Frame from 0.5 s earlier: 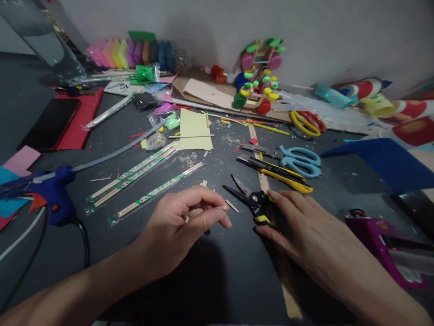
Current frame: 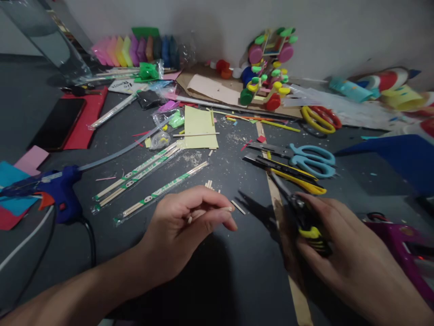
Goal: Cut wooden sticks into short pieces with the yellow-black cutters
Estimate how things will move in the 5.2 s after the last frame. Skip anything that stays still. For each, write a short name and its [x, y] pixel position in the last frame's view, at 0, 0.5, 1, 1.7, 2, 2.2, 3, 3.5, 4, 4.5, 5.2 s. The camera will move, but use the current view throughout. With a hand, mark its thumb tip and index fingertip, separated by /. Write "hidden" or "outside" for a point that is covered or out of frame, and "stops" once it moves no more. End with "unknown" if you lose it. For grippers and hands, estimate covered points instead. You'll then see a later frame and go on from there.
yellow-black cutters: [305, 220] [259, 227] [259, 226] [263, 227] [264, 229] [264, 229] [263, 231] [264, 230] [266, 233] [274, 228] [270, 232]
left hand: [228, 209]/[229, 213] [229, 213]/[233, 226] [230, 213]/[236, 228] [228, 210]/[240, 226] [226, 211]/[239, 228] [225, 211]/[238, 227] [227, 212]/[233, 223] [231, 214]/[233, 235] [228, 215]/[234, 233] [229, 210]/[239, 230] [226, 209]/[230, 236]
right hand: [298, 228]/[290, 199] [255, 234]/[245, 201] [256, 233]/[245, 204] [257, 232]/[249, 204] [256, 234]/[248, 207] [256, 234]/[248, 208] [253, 236]/[246, 214] [261, 235]/[254, 217] [260, 238]/[253, 217] [261, 231]/[255, 206] [261, 236]/[254, 215]

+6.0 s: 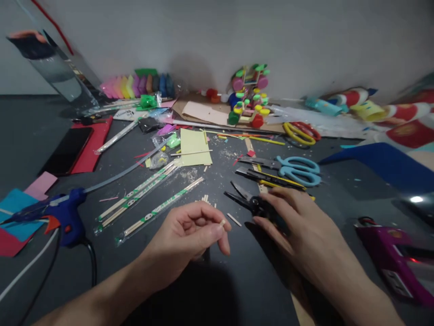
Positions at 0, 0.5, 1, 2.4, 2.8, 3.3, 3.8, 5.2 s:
yellow-black cutters: [264, 208] [278, 212] [278, 212] [282, 227] [281, 234] [252, 230] [256, 233] [258, 237]
bunch of short wooden stick pieces: [223, 223] [210, 215] [220, 232] [221, 223] [226, 225] [216, 211] [218, 218] [218, 221]
short wooden stick piece: [234, 220] [232, 232] [219, 244] hidden hidden hidden hidden hidden
left hand: [228, 223]/[227, 230] [221, 213]/[216, 228] [237, 239]/[224, 237] [227, 229]/[223, 231] [223, 227]/[226, 234] [211, 213]/[220, 220] [214, 218]/[226, 225] [213, 217]/[219, 229]
right hand: [255, 216]/[256, 199] [242, 226]/[240, 237] [220, 232]/[220, 239] [292, 246]/[285, 214] [282, 247]/[265, 213] [257, 242]/[240, 212] [260, 246]/[241, 214] [258, 247]/[247, 224]

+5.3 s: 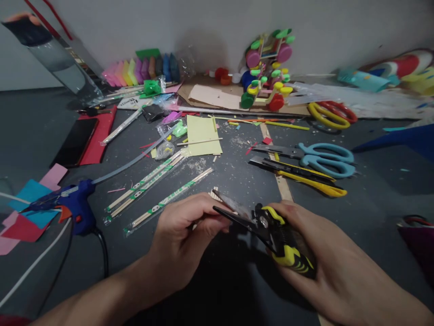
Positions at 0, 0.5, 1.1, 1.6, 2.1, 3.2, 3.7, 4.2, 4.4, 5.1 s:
yellow-black cutters: [277, 236] [278, 238] [279, 239] [282, 234] [282, 243] [280, 229] [280, 204] [273, 200] [284, 202] [284, 202]
bunch of short wooden stick pieces: [231, 218] [230, 218] [230, 218] [230, 212] [230, 218] [226, 208] [220, 207] [217, 216] [215, 220] [216, 216]
left hand: [223, 213]/[232, 231] [219, 213]/[230, 228] [222, 213]/[230, 229] [223, 212]/[231, 229] [223, 211]/[233, 230] [228, 207]/[233, 216] [227, 202]/[224, 215] [218, 196]/[231, 210] [215, 197]/[226, 208] [219, 197]/[228, 208]
right hand: [277, 247]/[265, 225] [274, 247]/[264, 223] [277, 251]/[266, 229] [277, 245]/[268, 228] [277, 253]/[271, 241] [275, 235]/[269, 217] [276, 212]/[280, 194] [285, 212]/[280, 196] [250, 243]/[240, 236] [232, 218]/[234, 231]

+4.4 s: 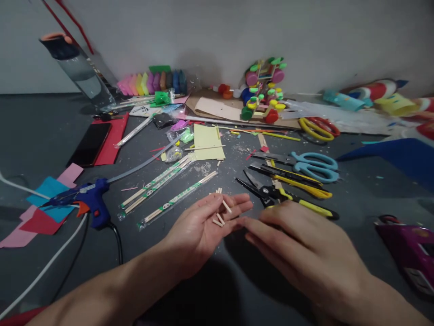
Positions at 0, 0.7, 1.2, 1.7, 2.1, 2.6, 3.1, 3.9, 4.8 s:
bunch of short wooden stick pieces: [223, 213] [225, 209] [240, 212] [241, 213] [244, 211] [246, 219] [248, 215] [252, 224] [252, 218]
left hand: [222, 195]/[233, 202] [227, 193]/[235, 202] [239, 211]/[252, 207] [242, 207]/[241, 211] [241, 200]/[243, 213] [252, 215]/[245, 237] [251, 220]/[251, 237] [266, 235]/[258, 250] [250, 225]/[259, 246]
right hand: [253, 230]/[245, 226] [238, 211]/[240, 221] [246, 212]/[244, 220] [243, 213]/[244, 225] [249, 211]/[251, 222] [260, 220]/[244, 212] [245, 215]/[251, 224] [248, 221]/[252, 226] [246, 217]/[252, 223]

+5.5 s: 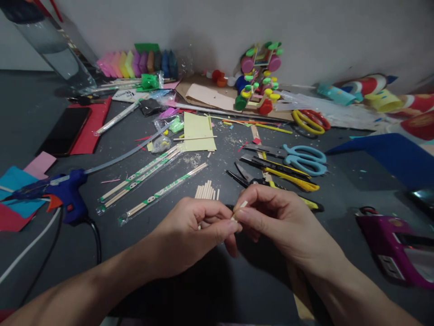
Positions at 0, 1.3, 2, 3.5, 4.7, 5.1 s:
yellow-black cutters: [273, 186] [291, 235] [282, 242] [275, 247] [275, 252] [272, 250]
bunch of short wooden stick pieces: [239, 212] [234, 204] [236, 208] [229, 203] [229, 207] [230, 208]
left hand: [241, 223]/[239, 244] [237, 210]/[235, 233] [237, 218]/[233, 240] [221, 210]/[211, 237] [223, 215]/[204, 242] [223, 215]/[218, 243]
right hand: [231, 211]/[238, 216] [299, 251]/[277, 212] [291, 262]/[262, 223] [275, 270]/[261, 227] [273, 268]/[255, 233] [274, 264]/[253, 228]

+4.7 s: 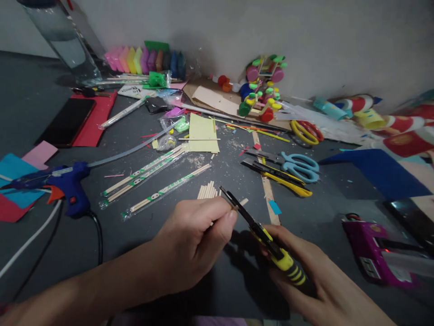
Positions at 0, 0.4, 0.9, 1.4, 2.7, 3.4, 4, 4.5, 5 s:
yellow-black cutters: [274, 250] [271, 248] [272, 250] [272, 247] [272, 247] [278, 215] [271, 204] [269, 204] [271, 212]
left hand: [231, 214]/[214, 237] [231, 214]/[225, 240] [244, 215]/[230, 237] [234, 209]/[224, 233] [237, 206]/[228, 228] [245, 210]/[247, 219] [254, 213]/[243, 223] [241, 199]/[238, 214] [238, 201]/[238, 213]
right hand: [271, 265]/[255, 233] [272, 262]/[253, 228] [268, 265]/[255, 231] [272, 257]/[257, 231] [269, 262]/[253, 234] [271, 223]/[273, 202] [246, 208]/[245, 218] [271, 222]/[279, 195] [274, 223]/[263, 190]

